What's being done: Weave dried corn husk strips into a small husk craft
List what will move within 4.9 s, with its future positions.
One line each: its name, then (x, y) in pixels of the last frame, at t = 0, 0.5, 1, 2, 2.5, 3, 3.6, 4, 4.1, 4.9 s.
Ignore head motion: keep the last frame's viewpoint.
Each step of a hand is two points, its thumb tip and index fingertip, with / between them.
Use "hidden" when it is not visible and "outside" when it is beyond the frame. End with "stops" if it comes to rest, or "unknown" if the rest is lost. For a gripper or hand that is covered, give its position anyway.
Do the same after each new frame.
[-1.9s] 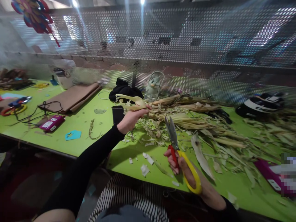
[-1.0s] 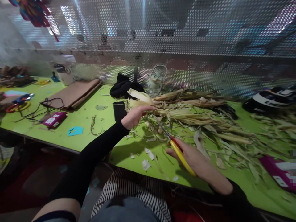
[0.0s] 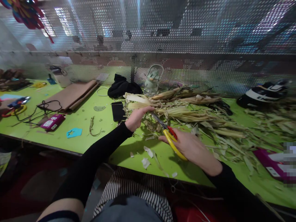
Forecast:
red and yellow scissors: (168, 133) (172, 138) (191, 142) (210, 143) (210, 143) (210, 143) (189, 136) (186, 128) (179, 126) (181, 127)
bunch of pale corn husk strips: (142, 102) (141, 102) (147, 105) (159, 112) (162, 114) (164, 116) (152, 110) (151, 108) (152, 108) (146, 104)
left hand: (153, 108)/(153, 106) (153, 108)/(153, 106) (152, 110)/(148, 116) (152, 109)/(150, 112) (157, 115)/(156, 120) (166, 121)/(165, 125) (152, 110)/(156, 116) (151, 110)/(155, 115) (151, 110)/(156, 115) (147, 108)/(150, 111)
right hand: (158, 134)/(167, 138) (163, 136)/(170, 143) (180, 143)/(182, 141) (170, 122)/(171, 127) (168, 107)/(163, 112) (168, 114)/(162, 115) (197, 140)/(196, 137) (180, 133)/(185, 127) (173, 133)/(179, 128) (177, 134)/(182, 129)

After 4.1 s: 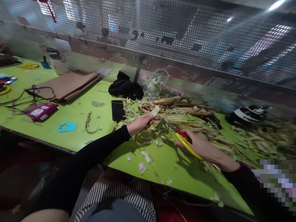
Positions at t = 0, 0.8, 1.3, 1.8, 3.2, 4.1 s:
red and yellow scissors: (180, 134) (181, 136) (198, 130) (221, 122) (184, 140) (189, 139)
bunch of pale corn husk strips: (154, 113) (149, 108) (151, 109) (156, 114) (156, 129) (156, 119)
left hand: (154, 115)/(157, 120) (149, 111)/(152, 115) (151, 112)/(154, 117) (157, 115)/(160, 121) (163, 120)/(163, 127) (155, 116)/(159, 119)

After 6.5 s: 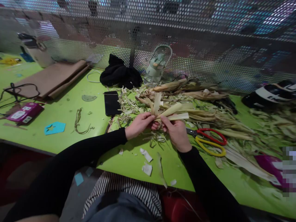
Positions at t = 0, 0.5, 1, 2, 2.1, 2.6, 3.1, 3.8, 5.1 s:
bunch of pale corn husk strips: (160, 112) (155, 111) (159, 113) (156, 114) (157, 114) (155, 116) (157, 122) (161, 113) (156, 115)
left hand: (156, 116)/(158, 119) (154, 114)/(150, 113) (160, 120)/(159, 117) (158, 119)/(158, 119) (159, 120)/(158, 119) (155, 116)/(156, 116) (154, 121)/(158, 119) (156, 119)/(163, 116) (155, 122)/(158, 120)
right hand: (159, 115)/(161, 120) (158, 115)/(162, 119) (159, 115)/(162, 118) (159, 115)/(157, 115) (159, 115)/(157, 115) (156, 118)/(158, 118) (153, 125)/(148, 121) (159, 116)/(158, 116) (159, 122)/(155, 120)

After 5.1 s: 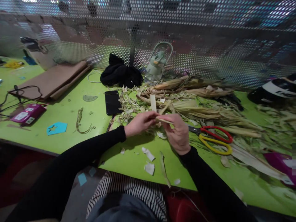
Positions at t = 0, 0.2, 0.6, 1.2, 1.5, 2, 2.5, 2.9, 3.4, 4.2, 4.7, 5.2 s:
bunch of pale corn husk strips: (158, 113) (161, 112) (159, 108) (157, 114) (158, 114) (163, 115) (159, 118) (155, 116) (154, 115) (158, 114) (159, 115) (164, 113)
left hand: (157, 121)/(160, 118) (162, 127)/(162, 122) (160, 117)/(156, 116) (160, 123)/(156, 119) (158, 119)/(157, 122) (160, 121)/(161, 123) (155, 122)/(155, 121) (158, 119)/(159, 124) (162, 118)/(158, 125) (157, 120)/(158, 119) (156, 123)/(158, 122) (158, 121)/(158, 121)
right hand: (161, 120)/(157, 118) (165, 114)/(164, 114) (160, 114)/(161, 116) (157, 119)/(154, 117) (162, 117)/(160, 116) (168, 112)/(169, 113) (161, 117)/(162, 117) (161, 118)/(157, 115) (160, 124)/(152, 117) (162, 122)/(157, 118) (163, 124)/(156, 123) (160, 122)/(157, 123)

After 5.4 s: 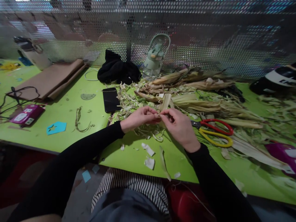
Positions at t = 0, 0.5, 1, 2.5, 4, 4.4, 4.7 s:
bunch of pale corn husk strips: (164, 107) (164, 107) (165, 107) (173, 109) (163, 113) (158, 109) (155, 106)
left hand: (158, 116)/(156, 114) (157, 116)/(154, 114) (159, 117)/(155, 114) (160, 115)/(157, 116) (172, 122)/(164, 122) (166, 116)/(164, 111) (161, 111)/(157, 109)
right hand: (161, 114)/(160, 116) (161, 116)/(160, 117) (160, 116)/(159, 117) (169, 105)/(158, 112) (168, 109)/(162, 110) (156, 121)/(156, 120) (154, 126)/(159, 129)

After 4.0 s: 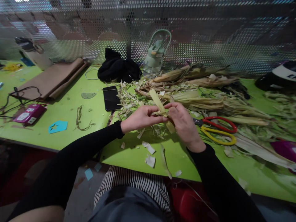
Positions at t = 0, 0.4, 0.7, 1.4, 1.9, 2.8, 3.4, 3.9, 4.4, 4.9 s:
bunch of pale corn husk strips: (163, 111) (159, 107) (155, 104) (161, 108) (166, 122) (158, 105) (161, 108) (163, 107) (161, 108) (162, 109)
left hand: (173, 120)/(164, 119) (166, 114)/(164, 109) (161, 108)/(157, 107) (159, 119)/(158, 119) (170, 130)/(161, 136) (158, 111)/(165, 115) (155, 120)/(160, 118) (151, 116)/(158, 113) (152, 115)/(155, 115) (158, 113)/(159, 118)
right hand: (168, 107)/(163, 108) (156, 119)/(157, 118) (155, 125)/(159, 127) unknown

